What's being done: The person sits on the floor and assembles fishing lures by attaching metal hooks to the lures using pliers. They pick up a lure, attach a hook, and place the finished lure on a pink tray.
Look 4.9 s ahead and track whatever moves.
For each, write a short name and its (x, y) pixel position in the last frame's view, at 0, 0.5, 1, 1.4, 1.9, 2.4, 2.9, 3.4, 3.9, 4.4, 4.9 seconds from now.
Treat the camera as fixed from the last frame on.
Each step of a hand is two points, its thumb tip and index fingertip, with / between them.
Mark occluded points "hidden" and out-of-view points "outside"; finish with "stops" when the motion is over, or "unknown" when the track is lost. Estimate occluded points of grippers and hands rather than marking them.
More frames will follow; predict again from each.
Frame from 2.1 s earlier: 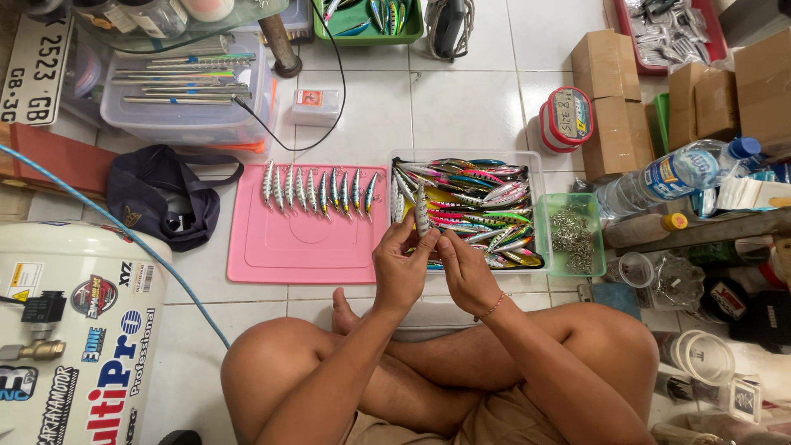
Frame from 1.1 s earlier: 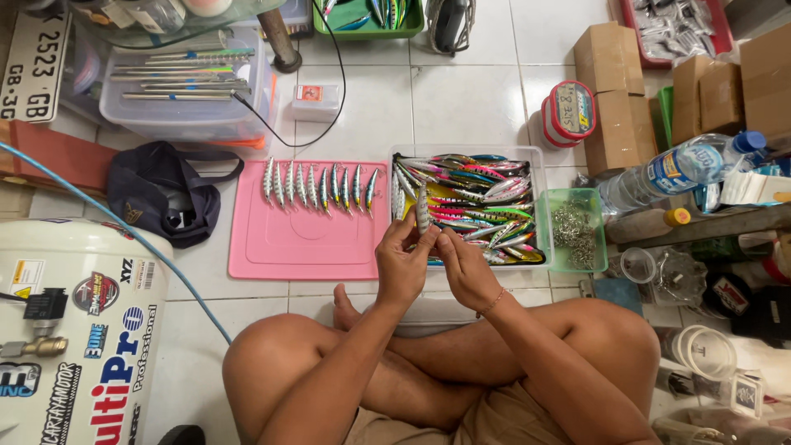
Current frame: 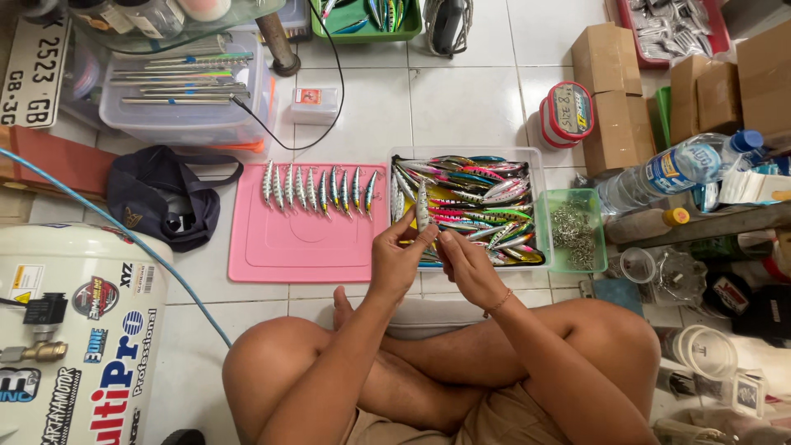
silver striped fishing lure: (423, 208) (422, 208) (420, 207) (421, 205) (392, 204) (306, 162) (249, 187) (245, 189) (258, 186) stops
dark-handled pliers: (441, 247) (442, 237) (441, 238) (440, 242) (458, 241) (464, 238) (454, 240) (446, 245) (444, 246) (538, 197) (613, 199)
left hand: (435, 228)/(414, 202) (436, 229)/(416, 205) (437, 228)/(415, 205) (435, 226)/(414, 205) (400, 227)/(387, 209) (311, 181)/(297, 176) (253, 205)/(245, 198) (247, 204)/(242, 200) (252, 203)/(251, 197) (377, 188)/(383, 181) (418, 196)/(418, 198)
right hand: (447, 231)/(441, 261) (439, 236)/(445, 251) (441, 233)/(441, 256) (444, 230)/(439, 257) (447, 249)/(460, 255) (452, 244)/(466, 248) (443, 249)/(455, 247) (437, 252)/(449, 248) (436, 255)/(444, 246) (523, 197)/(523, 195) (601, 200)/(601, 205)

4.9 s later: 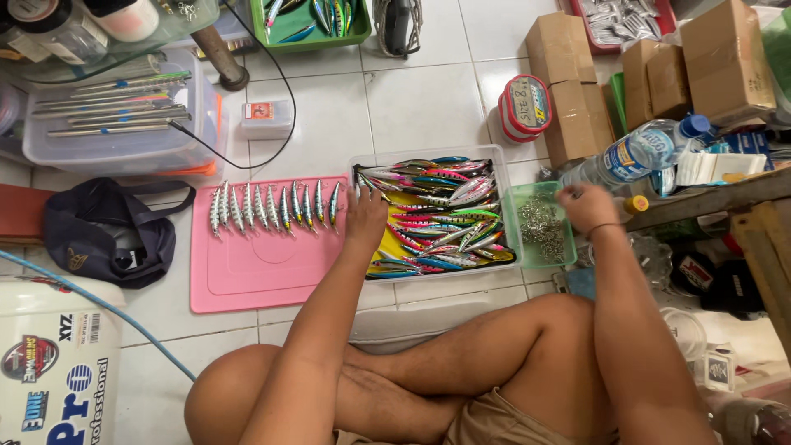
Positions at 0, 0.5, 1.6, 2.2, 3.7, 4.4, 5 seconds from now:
silver striped fishing lure: (367, 188) (349, 176) (327, 230) (323, 253) (345, 272) (325, 269) (340, 269)
dark-handled pliers: (572, 193) (529, 208) hidden (431, 262) (449, 263) (442, 278) (442, 247)
black and gold fishing lure: hidden hidden (420, 206) (359, 279) (348, 265) (349, 281) (345, 261)
left hand: (380, 206)/(380, 208) (357, 164)/(349, 170) (346, 223)/(348, 237) (357, 227)/(373, 229) (407, 279)/(385, 240) (335, 240)/(377, 250) (380, 238)/(386, 257)
right hand: (561, 195)/(562, 199) (519, 219)/(522, 209) (427, 216)/(426, 206) (395, 298)/(394, 263) (407, 294)/(408, 264) (397, 294)/(395, 275) (413, 249)/(403, 246)

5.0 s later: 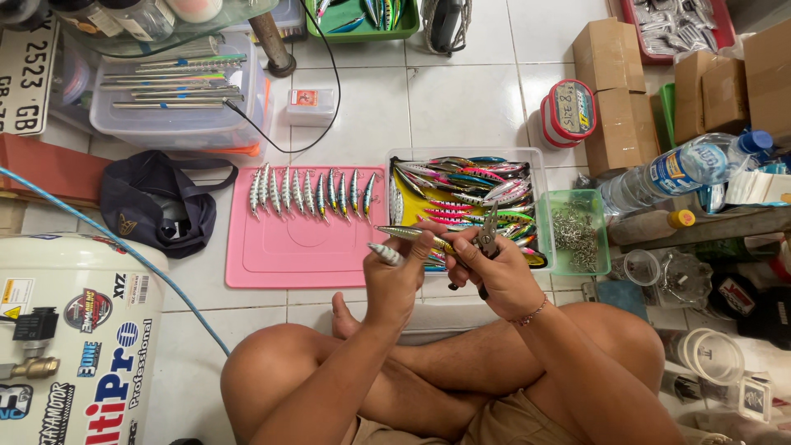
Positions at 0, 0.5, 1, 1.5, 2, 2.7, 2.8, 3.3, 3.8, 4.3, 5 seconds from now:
silver striped fishing lure: (387, 253) (325, 237) (391, 249) (286, 220) (349, 216) (372, 220) (377, 224) (401, 230) (409, 234) (427, 231) (414, 242)
dark-handled pliers: (487, 241) (505, 239) (486, 247) (501, 243) (491, 211) (597, 159) (615, 160) (571, 210) (562, 209) (579, 189) (505, 233)
black and gold fishing lure: (418, 237) (428, 235) (417, 237) (429, 230) (464, 203) (457, 206) (457, 206) (457, 206) (457, 206) (457, 206) hidden
left hand: (431, 226)/(435, 245) (338, 211)/(347, 222) (432, 234)/(425, 233) (295, 195)/(302, 208) (336, 209)/(359, 204) (375, 214)/(382, 212) (370, 210)/(389, 219) (395, 219)/(414, 224) (384, 214)/(429, 209) (429, 243)/(434, 210) (413, 225)/(430, 228)
right hand: (458, 240)/(447, 237) (476, 238)/(465, 232) (449, 255)/(446, 242) (461, 246)/(465, 235) (473, 216)/(476, 209) (565, 156)/(568, 165) (589, 162)/(592, 175) (565, 216)/(565, 209) (557, 210)/(562, 216) (569, 195)/(571, 198) (471, 226)/(468, 220)

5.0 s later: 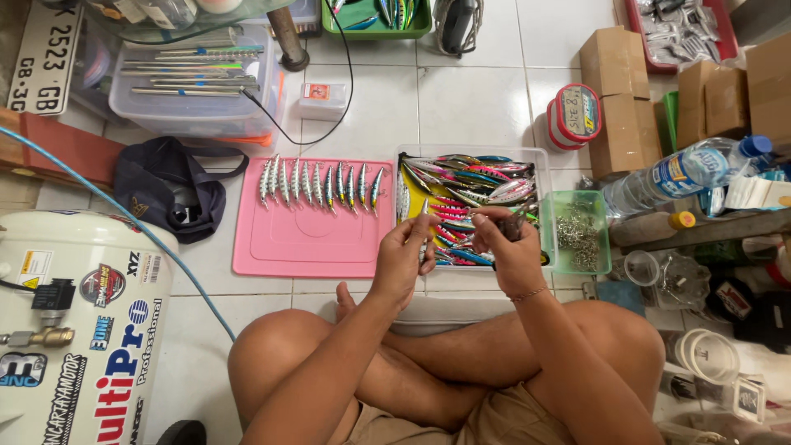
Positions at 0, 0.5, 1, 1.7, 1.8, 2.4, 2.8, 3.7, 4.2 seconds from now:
silver striped fishing lure: (423, 232) (424, 233) (429, 233) (420, 226) (418, 223) (420, 220) (445, 244) (445, 239) (449, 239)
dark-handled pliers: (510, 226) (498, 232) (496, 231) (465, 247) (462, 250) (462, 254) (493, 228) (468, 234) (464, 234)
small metal hook ring: (471, 218) (454, 228) (457, 236) (449, 224) (447, 222) (444, 219) hidden hidden hidden
left hand: (422, 215)/(438, 219) (452, 235)/(446, 223) (448, 240)/(452, 232) (445, 227)/(444, 222) (440, 226)/(439, 219) (439, 230)/(440, 219) (450, 242)/(440, 228) (451, 228)/(464, 250) (454, 235)/(466, 251)
right hand: (477, 219)/(474, 213) (464, 230)/(461, 226) (467, 232)/(464, 236) (470, 234)/(454, 245) (470, 240)/(449, 256) (464, 235)/(451, 269) (469, 224)/(462, 224) (474, 220)/(456, 239) (470, 223)/(455, 239)

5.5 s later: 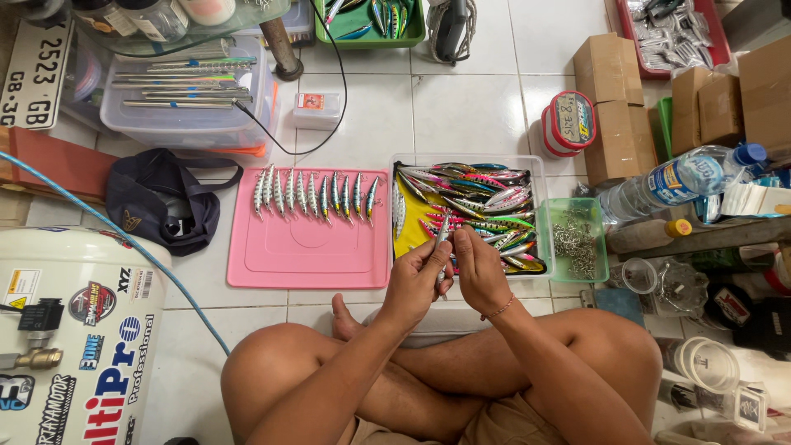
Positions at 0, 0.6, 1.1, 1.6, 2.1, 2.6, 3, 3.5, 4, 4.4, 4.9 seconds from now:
silver striped fishing lure: (442, 241) (441, 240) (438, 237) (440, 237) (443, 237) (439, 236) (420, 228) (413, 233) (411, 238) (410, 237) (421, 227)
dark-handled pliers: (457, 245) (454, 246) (455, 246) (455, 244) (458, 248) (459, 250) (480, 252) (592, 214) (572, 210) (580, 200) hidden
left hand: (448, 242)/(458, 256) (448, 245)/(454, 244) (443, 242)/(443, 234) (448, 248)/(443, 235) (446, 244)/(447, 230) (443, 239)/(454, 242) (428, 234)/(422, 232) (413, 231)/(404, 223) (412, 230)/(423, 223) (416, 233)/(428, 225) (446, 240)/(445, 230)
right hand: (463, 231)/(451, 253) (459, 233)/(451, 256) (462, 229)/(452, 257) (455, 232)/(456, 253) (463, 230)/(455, 257) (459, 228)/(450, 258) (465, 233)/(461, 238) (582, 218)/(581, 213) (572, 212)/(573, 212) (578, 208)/(583, 213) (468, 235)/(462, 227)

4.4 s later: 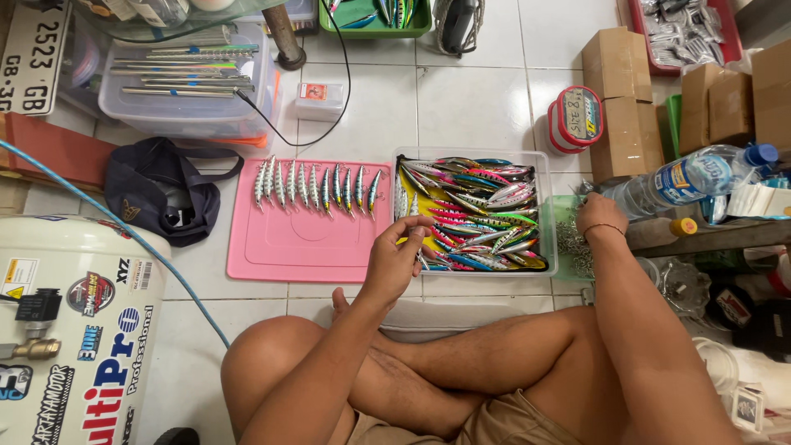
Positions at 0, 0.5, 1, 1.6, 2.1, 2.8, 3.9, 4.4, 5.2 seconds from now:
silver striped fishing lure: (414, 232) (425, 222) (423, 221) (424, 218) (426, 217) (423, 215) (415, 209) (411, 209) (425, 212)
dark-handled pliers: (585, 198) hidden hidden (496, 240) (500, 242) (489, 240) (469, 276) (474, 253) (449, 245)
small metal hook ring: hidden (464, 221) (454, 237) (458, 236) (458, 237) (450, 237) (447, 235) hidden hidden
left hand: (420, 229)/(433, 221) (451, 236)/(450, 226) (451, 243)/(448, 233) (452, 243)/(451, 234) (453, 244)/(451, 237) (448, 242)/(449, 237) (444, 238)/(442, 230) (425, 229)/(410, 210) (444, 235)/(422, 207)
right hand: (583, 206)/(588, 211) (474, 231)/(467, 223) (470, 249)/(458, 246) (468, 235)/(467, 238) (473, 234)/(472, 238) (477, 229)/(464, 244) (468, 250)/(444, 280) (481, 229)/(460, 260) (452, 243)/(438, 260)

